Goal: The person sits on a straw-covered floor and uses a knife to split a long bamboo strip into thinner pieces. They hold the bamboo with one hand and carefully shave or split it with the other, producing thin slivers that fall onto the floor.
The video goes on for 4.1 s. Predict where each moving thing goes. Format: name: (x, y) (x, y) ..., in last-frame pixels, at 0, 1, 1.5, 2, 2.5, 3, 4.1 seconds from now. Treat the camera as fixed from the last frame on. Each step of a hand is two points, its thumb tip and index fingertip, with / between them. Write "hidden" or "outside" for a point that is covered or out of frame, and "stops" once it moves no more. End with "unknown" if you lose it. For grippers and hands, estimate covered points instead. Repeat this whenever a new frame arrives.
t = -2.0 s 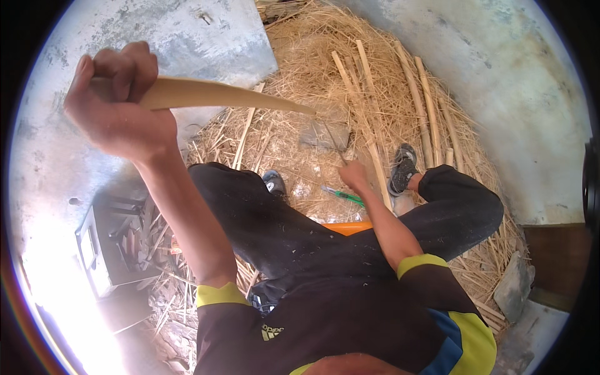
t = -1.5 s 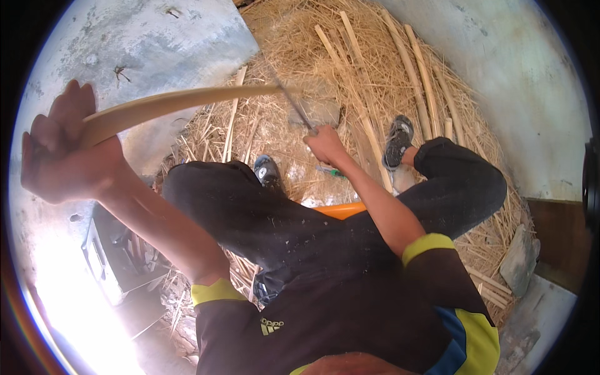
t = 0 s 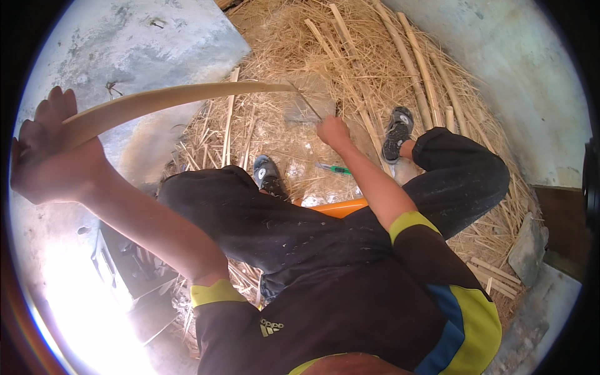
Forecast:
long flat bamboo strip: (176, 95) (178, 87) (182, 97) (179, 104) (165, 116) (165, 153) (204, 228)
large dark machete: (308, 105) (319, 101) (349, 138) (350, 137) (350, 139) (351, 145) (351, 145)
small green-handled knife: (334, 169) (334, 169) (334, 169) (334, 169) (334, 169) (305, 136) (217, 235)
right hand: (322, 126)/(329, 127) (327, 126)/(335, 128) (348, 159)/(354, 169) (352, 166)/(355, 165) (349, 171)/(350, 172) (325, 146)/(326, 138) (257, 235)/(265, 225)

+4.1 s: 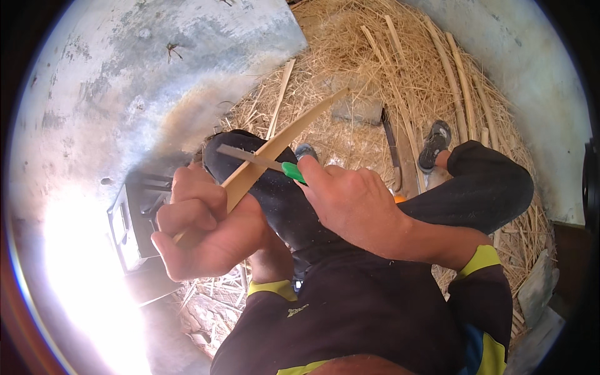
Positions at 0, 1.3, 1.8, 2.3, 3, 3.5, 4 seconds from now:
long flat bamboo strip: (277, 143) (271, 143) (273, 134) (284, 131) (278, 139) (274, 153) (282, 151)
small green-handled knife: (277, 167) (268, 177) (286, 143) (318, 132) (274, 156) (284, 158) (267, 178)
left hand: (151, 234)/(199, 229) (142, 226)/(192, 215) (144, 220)/(197, 214) (173, 195)/(192, 217) (235, 210)/(209, 229) (240, 206)/(211, 237) (180, 235)/(221, 215)
right hand: (308, 186)/(318, 176) (298, 186)/(311, 178) (304, 163)/(315, 156) (323, 153)/(332, 146) (293, 184)/(311, 178) (300, 173)/(314, 165) (287, 203)/(301, 188)

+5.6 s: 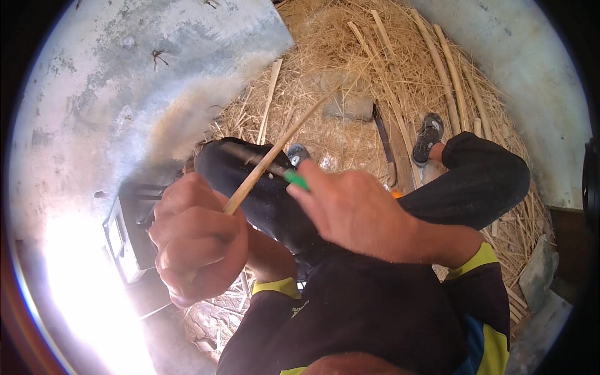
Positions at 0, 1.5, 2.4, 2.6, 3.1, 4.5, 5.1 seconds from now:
long flat bamboo strip: (277, 148) (281, 148) (275, 149) (275, 146) (269, 145) (268, 139) (280, 146)
small green-handled knife: (280, 172) (298, 157) (284, 154) (313, 133) (292, 149) (296, 133) (305, 150)
left hand: (249, 216)/(218, 244) (147, 252)/(199, 236) (135, 254)/(187, 238) (140, 249)/(189, 240) (167, 230)/(175, 239) (138, 260)/(168, 250) (186, 280)/(225, 260)
right hand: (304, 187)/(320, 176) (299, 176)/(314, 166) (294, 167)/(307, 157) (308, 154)/(320, 147) (299, 158)/(310, 149) (318, 135)/(324, 131) (316, 151)/(320, 156)

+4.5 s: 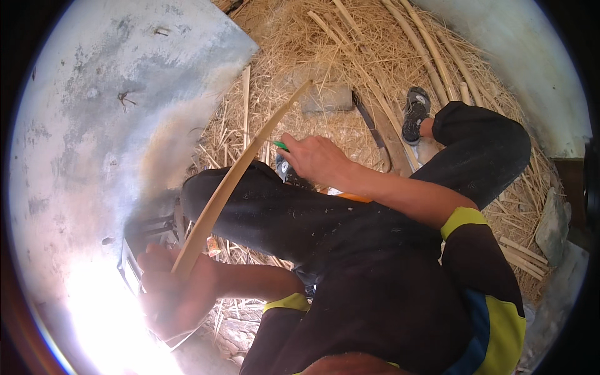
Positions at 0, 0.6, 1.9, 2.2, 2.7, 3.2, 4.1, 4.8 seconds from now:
long flat bamboo strip: (239, 167) (238, 191) (234, 181) (237, 176) (229, 189) (231, 197) (221, 194) (228, 179)
small green-handled knife: (276, 142) (281, 169) (272, 143) (277, 136) (255, 181) (264, 167) (259, 162) (288, 123)
left hand: (145, 313)/(170, 297) (183, 336)/(215, 309) (157, 312)/(186, 298) (150, 309)/(179, 298) (153, 317)/(186, 304) (155, 319)/(187, 305) (139, 306)/(169, 292) (145, 305)/(178, 297)
right hand: (299, 140)/(305, 134) (291, 169)/(299, 170) (282, 145)/(298, 146) (293, 137)/(305, 139) (272, 178)/(287, 179) (274, 167)/(292, 166) (270, 163)/(291, 160) (290, 126)/(304, 129)

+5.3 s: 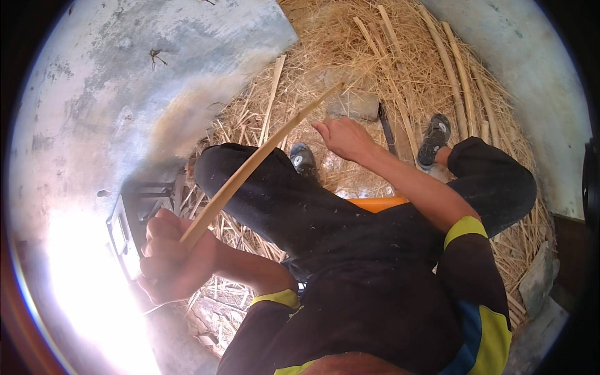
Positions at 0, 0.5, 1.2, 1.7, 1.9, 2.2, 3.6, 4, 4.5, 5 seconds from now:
long flat bamboo strip: (257, 157) (244, 158) (256, 154) (252, 162) (250, 166) (247, 168) (248, 165) (243, 179) (242, 172) (239, 170)
small green-handled knife: (313, 122) (304, 120) (292, 136) (282, 151) (282, 145) (280, 144) (316, 110) (267, 174) (287, 150) (286, 152)
left hand: (148, 266)/(175, 267) (138, 245)/(165, 246) (138, 261)/(168, 256) (133, 269)/(172, 263) (140, 275)/(176, 269) (138, 274)/(174, 266) (143, 274)/(177, 267) (152, 277)/(180, 264) (142, 270)/(175, 262) (138, 263)/(170, 259)
right hand: (309, 132)/(319, 137) (304, 128)/(317, 130) (376, 115)/(382, 120) (290, 155)/(299, 156) (289, 151)/(303, 159) (292, 149)/(307, 152) (320, 116)/(324, 120) (277, 179)/(301, 182) (287, 156)/(303, 159) (290, 159)/(302, 162)

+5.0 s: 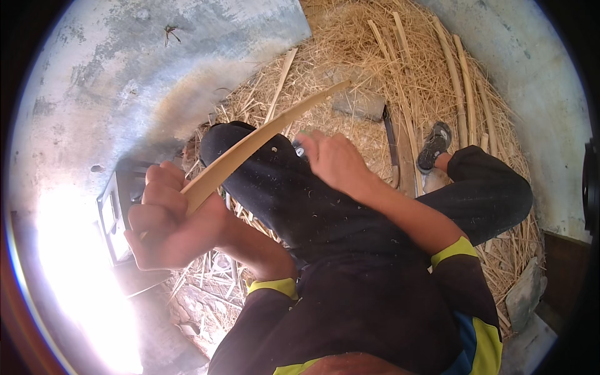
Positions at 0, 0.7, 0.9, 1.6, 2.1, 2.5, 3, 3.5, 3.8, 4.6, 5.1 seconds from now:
long flat bamboo strip: (258, 138) (258, 139) (260, 133) (270, 134) (274, 145) (266, 141) (269, 137) (265, 141) (271, 142) stops
small green-handled knife: (296, 136) (305, 125) (318, 116) (330, 113) (307, 126) (314, 114) (335, 107) (324, 108) (318, 119) (347, 101) (337, 102)
left hand: (132, 228)/(168, 228) (128, 226)/(162, 228) (127, 224)/(163, 226) (130, 235)/(168, 236) (139, 246)/(180, 242) (127, 234)/(164, 231) (129, 235)/(165, 233) (132, 240)/(169, 238) (152, 253)/(185, 245) (142, 239)/(175, 237) (136, 236)/(171, 236)
right hand: (300, 142)/(310, 148) (312, 129)/(323, 142) (318, 123)/(329, 134) (328, 116)/(336, 129) (315, 127)/(327, 140) (316, 121)/(329, 131) (334, 115)/(344, 126) (328, 111)/(338, 124) (319, 126)/(328, 139) (345, 106)/(358, 117) (336, 108)/(347, 117)

